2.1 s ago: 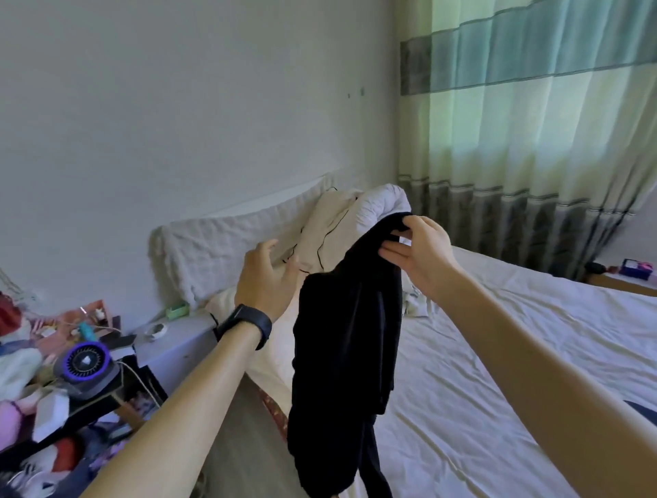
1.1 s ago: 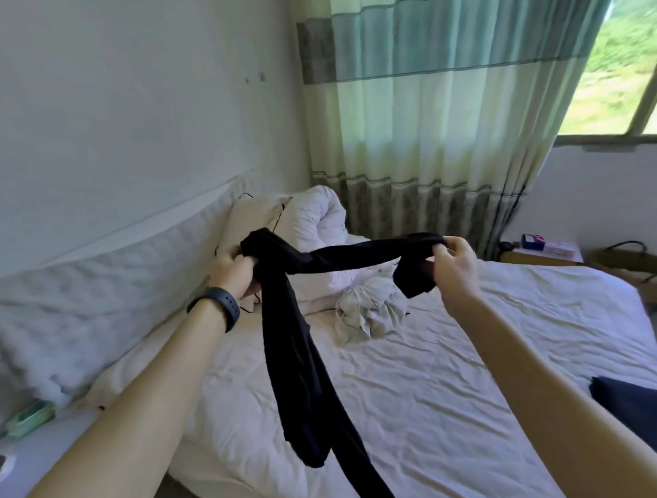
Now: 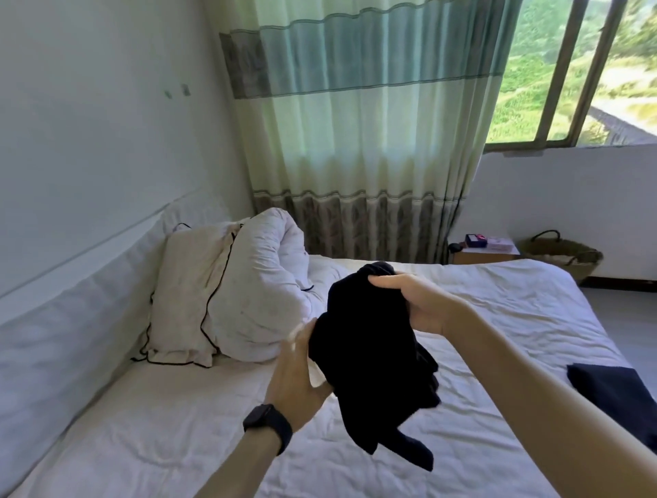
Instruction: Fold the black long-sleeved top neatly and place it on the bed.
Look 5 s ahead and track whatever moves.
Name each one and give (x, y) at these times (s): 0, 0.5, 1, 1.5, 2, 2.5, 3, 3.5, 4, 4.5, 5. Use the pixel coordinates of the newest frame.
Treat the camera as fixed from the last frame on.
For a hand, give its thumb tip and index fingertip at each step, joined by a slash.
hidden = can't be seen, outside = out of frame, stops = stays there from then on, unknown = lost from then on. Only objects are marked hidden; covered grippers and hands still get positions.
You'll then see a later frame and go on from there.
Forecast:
black long-sleeved top: (372, 354) (321, 375) (283, 334) (259, 310) (295, 301) (327, 337) (316, 336) (319, 333) (339, 325) (271, 311) (222, 298)
left hand: (345, 374)/(321, 323) (340, 307)/(343, 304) (278, 279)/(277, 291) (297, 203)/(291, 198) (277, 280)/(281, 273) (223, 297)/(240, 294) (322, 266)/(340, 245) (352, 239)/(364, 227) (362, 185)/(353, 179) (268, 195)/(267, 189) (254, 199)/(250, 195)
right hand: (367, 284)/(359, 288) (327, 327)/(337, 327) (315, 277)/(314, 284) (283, 222)/(287, 215) (329, 194)/(321, 200) (370, 217)/(370, 226) (344, 231)/(336, 235) (360, 237)/(346, 231) (353, 254)/(375, 223) (384, 272)/(360, 273) (261, 245)/(265, 246)

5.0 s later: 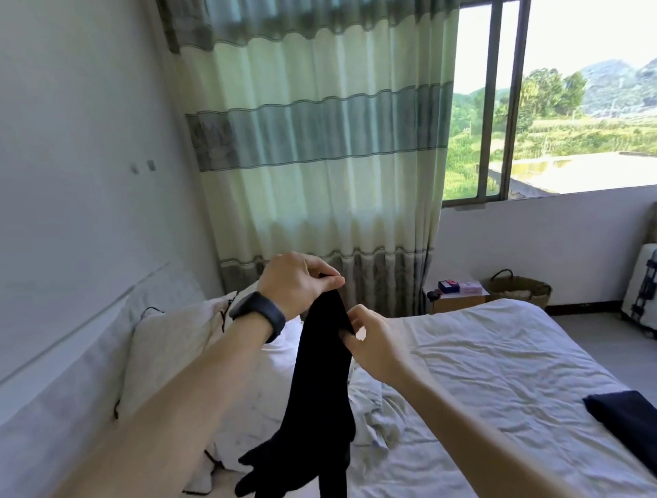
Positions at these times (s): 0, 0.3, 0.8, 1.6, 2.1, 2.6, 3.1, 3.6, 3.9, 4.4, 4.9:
black long-sleeved top: (318, 406) (321, 424) (343, 452) outside outside outside outside outside outside outside outside
left hand: (345, 280)/(340, 276) (261, 309)/(253, 305) (239, 370)/(233, 373) (221, 401)/(240, 392) (231, 469)/(201, 471) (495, 482)/(449, 456) (353, 486)/(318, 472) outside outside outside outside
right hand: (343, 329)/(346, 330) (402, 387)/(400, 382) (424, 365)/(415, 370) (480, 366)/(469, 366) (552, 402)/(534, 400) (502, 471)/(491, 453) outside outside outside outside outside

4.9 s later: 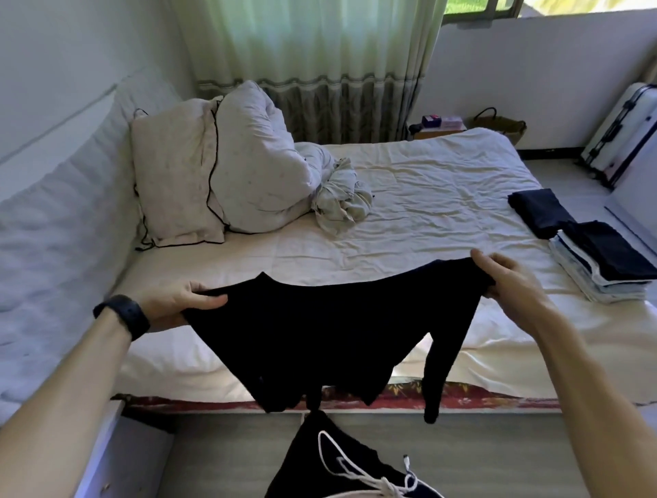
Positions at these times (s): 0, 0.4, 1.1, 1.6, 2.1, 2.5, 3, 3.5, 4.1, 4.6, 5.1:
black long-sleeved top: (334, 334) (353, 301) (344, 266) (351, 292) (351, 285) (351, 286) (350, 287) (354, 286) (375, 271) (388, 258) (385, 268)
left hand: (230, 307)/(232, 315) (263, 268)/(245, 261) (296, 222)/(296, 235) (305, 248)/(301, 248) (302, 241)/(300, 242) (319, 241)/(316, 241) (340, 255)/(336, 242) (387, 290)/(382, 277) (392, 254)/(394, 248) (399, 241)/(397, 238) (447, 258)/(443, 258)
right hand: (468, 251)/(472, 269) (450, 230)/(445, 219) (414, 223)/(409, 221) (390, 245)/(395, 241) (383, 239)/(381, 237) (370, 238)/(372, 237) (390, 259)/(406, 256) (465, 269)/(472, 271) (490, 262)/(489, 280) (521, 255)/(528, 259) (508, 263)/(520, 270)

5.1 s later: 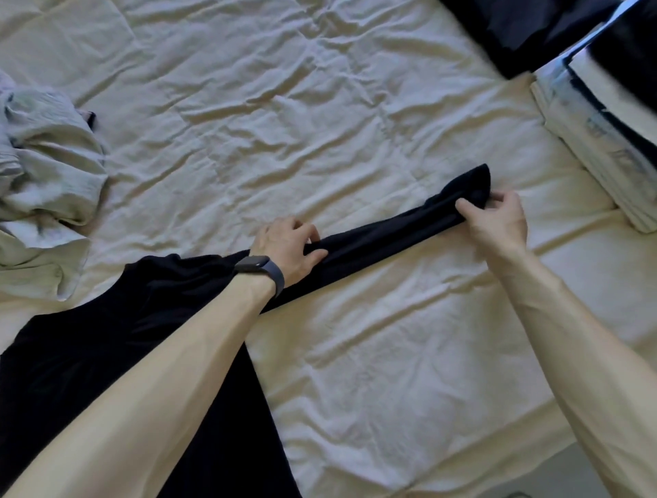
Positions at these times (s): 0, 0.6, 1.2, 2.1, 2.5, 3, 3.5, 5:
black long-sleeved top: (174, 421) (201, 385) (157, 445) (157, 466) (124, 496) outside outside outside
left hand: (324, 245)/(315, 239) (355, 210)/(351, 207) (266, 314)/(247, 285) outside outside outside outside outside
right hand: (458, 198)/(483, 195) (490, 189)/(500, 195) (301, 294)/(310, 263) (94, 497)/(101, 442) outside/(105, 443) outside outside outside

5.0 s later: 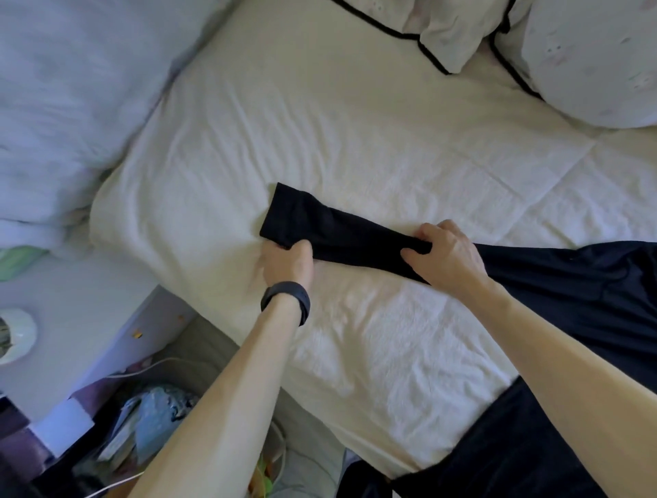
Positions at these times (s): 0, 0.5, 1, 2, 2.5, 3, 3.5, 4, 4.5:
black long-sleeved top: (590, 442) (604, 433) (628, 413) (647, 438) (624, 445) (597, 454) outside outside outside
left hand: (299, 246)/(286, 241) (293, 123)/(293, 120) (329, 131)/(316, 144) (443, 197)/(447, 186) (497, 408)/(489, 402) (450, 492)/(449, 495) outside outside outside
right hand: (404, 247)/(412, 241) (435, 184)/(445, 182) (459, 263)/(478, 248) (630, 228)/(633, 219) outside outside outside outside outside

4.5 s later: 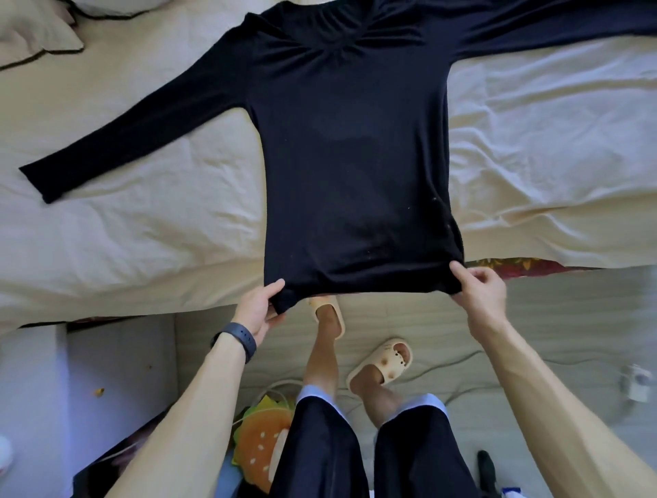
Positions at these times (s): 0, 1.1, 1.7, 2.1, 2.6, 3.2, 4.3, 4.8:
black long-sleeved top: (354, 159) (358, 164) (355, 166) (359, 166) (356, 156) (351, 134) (352, 148) (352, 148)
left hand: (283, 282)/(287, 284) (279, 301)/(280, 301) (237, 305)/(230, 298) (267, 302)/(265, 296) (342, 187)/(332, 154) (279, 42)/(267, 23) (336, 80)/(329, 51) (319, 115)/(313, 92)
right hand: (454, 264)/(463, 278) (467, 293)/(465, 288) (502, 284)/(504, 278) (478, 288)/(480, 282) (356, 181)/(361, 150) (385, 25)/(395, 8) (364, 73)/(374, 47) (441, 93)/(456, 65)

